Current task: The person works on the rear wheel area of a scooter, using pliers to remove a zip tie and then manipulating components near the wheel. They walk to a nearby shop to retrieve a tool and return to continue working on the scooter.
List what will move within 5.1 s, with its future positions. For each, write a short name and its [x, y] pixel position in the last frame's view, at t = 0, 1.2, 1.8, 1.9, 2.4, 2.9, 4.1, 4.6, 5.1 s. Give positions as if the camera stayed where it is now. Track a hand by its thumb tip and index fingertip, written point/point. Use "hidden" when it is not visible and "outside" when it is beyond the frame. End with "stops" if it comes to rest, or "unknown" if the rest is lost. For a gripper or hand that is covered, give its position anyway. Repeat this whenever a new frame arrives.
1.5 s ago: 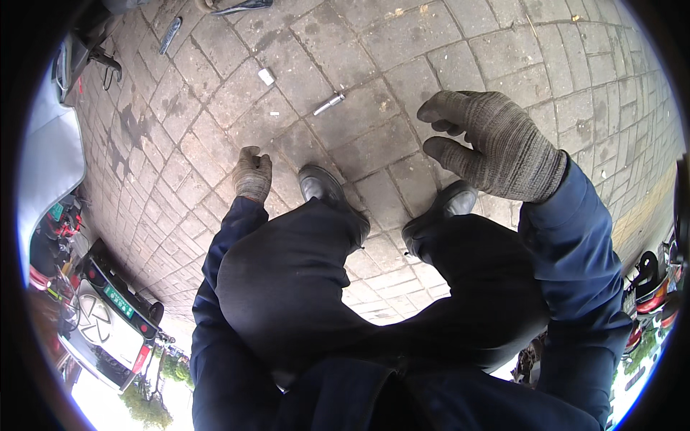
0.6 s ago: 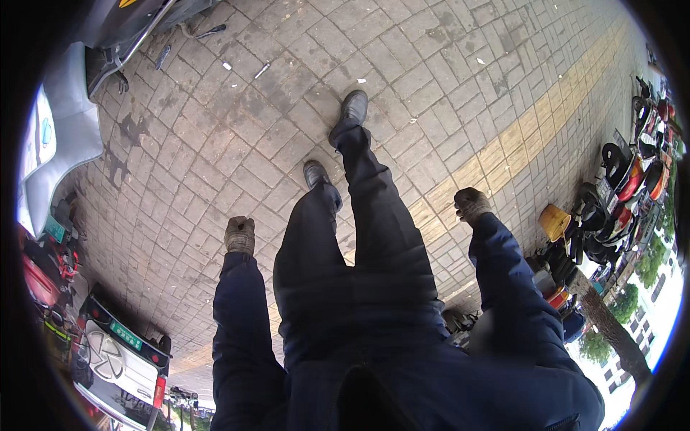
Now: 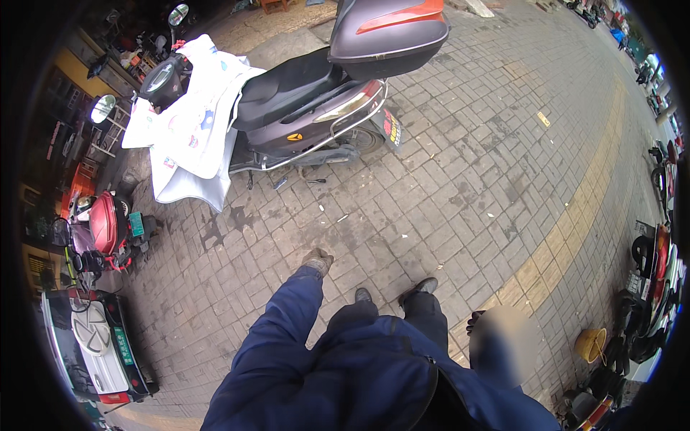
left hand: [330, 259]/[322, 259] [436, 135]/[431, 135] [428, 101]/[425, 103] [427, 99]/[424, 103] [401, 44]/[396, 47] [363, 52]/[361, 59] [261, 21]/[261, 24] [238, 24]/[238, 23] [219, 16]/[219, 14]
right hand: [474, 314]/[472, 313] [525, 272]/[523, 271] [534, 99]/[534, 104] [523, 78]/[524, 83] [496, 62]/[495, 64] [416, 18]/[417, 18] outside outside outside

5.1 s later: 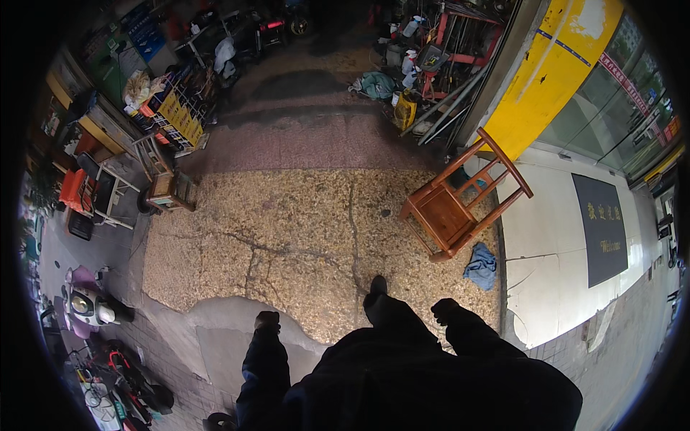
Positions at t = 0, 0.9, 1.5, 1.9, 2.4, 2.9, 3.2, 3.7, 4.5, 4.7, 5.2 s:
left hand: [277, 317]/[277, 322] [271, 173]/[270, 176] [288, 112]/[285, 110] [301, 66]/[298, 64] [309, 55]/[308, 54] [320, 46]/[319, 47] [319, 43]/[317, 46] [321, 43]/[320, 46] [316, 47]/[313, 49] [317, 47]/[315, 49] [321, 45]/[320, 46]
right hand: [430, 308]/[434, 313] [407, 165]/[408, 171] [392, 90]/[392, 93] [390, 65]/[391, 67] [390, 64]/[389, 66] [399, 51]/[400, 54] [398, 49]/[399, 52] [407, 45]/[408, 47] [443, 29]/[446, 32] [449, 29]/[452, 30] [451, 32]/[454, 34]

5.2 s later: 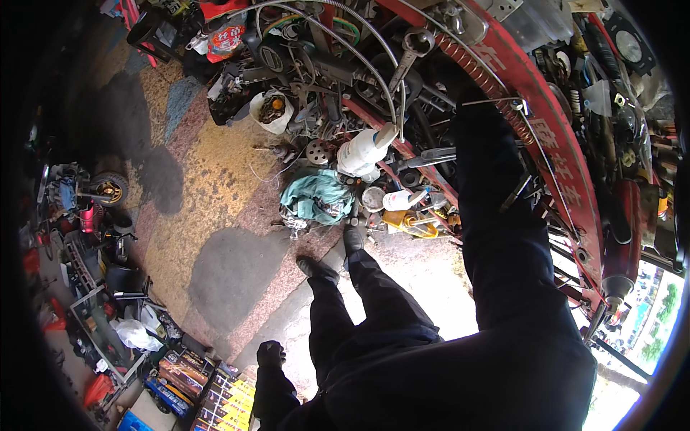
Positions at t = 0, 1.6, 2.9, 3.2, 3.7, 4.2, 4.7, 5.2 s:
small metal socket: hidden hidden [333, 274] [323, 283] [317, 287] [315, 284] [313, 281] [295, 269]
left hand: [276, 343]/[276, 344] [287, 306]/[282, 299] [335, 286]/[334, 279] [325, 288]/[324, 283] [322, 288]/[318, 280] [319, 284]/[317, 287] [315, 287]/[312, 278] [306, 275]/[307, 273]
right hand: [451, 75]/[457, 71] [467, 173]/[458, 164] [381, 228]/[379, 218] [428, 162]/[430, 145] [439, 165]/[441, 143] [445, 175]/[447, 161] [440, 146]/[438, 139] [395, 214]/[397, 212]

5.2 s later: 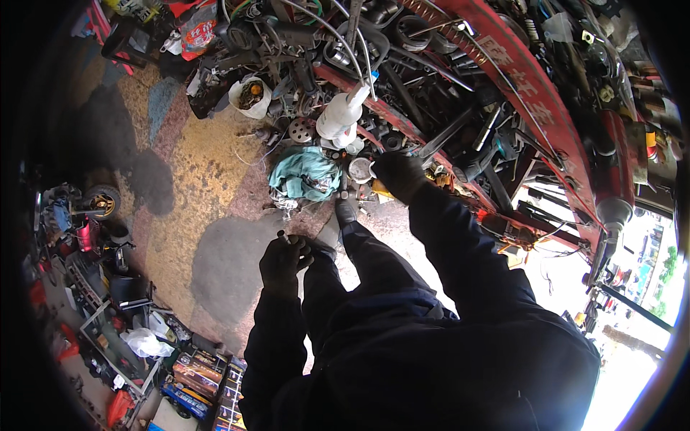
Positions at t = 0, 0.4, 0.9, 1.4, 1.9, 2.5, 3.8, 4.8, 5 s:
small metal socket: [284, 237] [292, 232] [289, 241] [286, 249] [290, 251] [285, 256] hidden hidden hidden
left hand: [295, 241]/[296, 241] [301, 245]/[304, 251] [300, 255]/[298, 255] [303, 252]/[297, 252] [307, 260]/[298, 256] [302, 263]/[294, 261] [378, 297]/[374, 286] [429, 378]/[433, 373] [427, 391]/[430, 386]
right hand: [378, 173]/[380, 172] [355, 210]/[357, 209] [368, 180]/[368, 180] [360, 195]/[366, 191] [379, 164]/[379, 164] [388, 117]/[386, 114] [397, 335]/[399, 329] [384, 398]/[382, 393] [344, 395]/[339, 391]

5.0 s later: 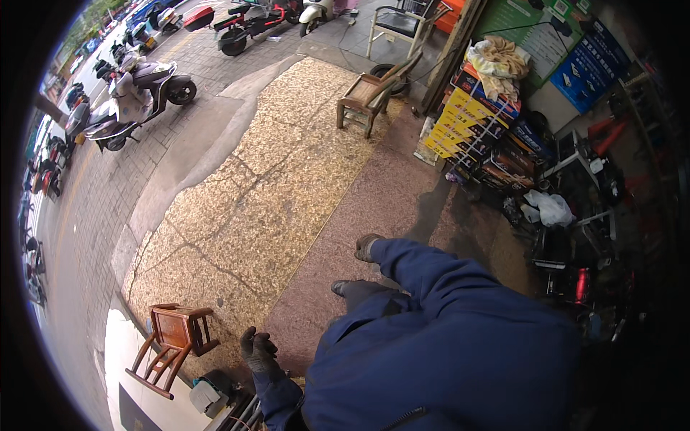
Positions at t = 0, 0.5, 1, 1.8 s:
left hand: [259, 336]/[252, 329] [250, 308]/[244, 301] [217, 287]/[214, 281] [144, 263]/[143, 261]
right hand: [357, 255]/[361, 251] [351, 248]/[355, 245] [289, 220]/[295, 219] [210, 197]/[216, 198]

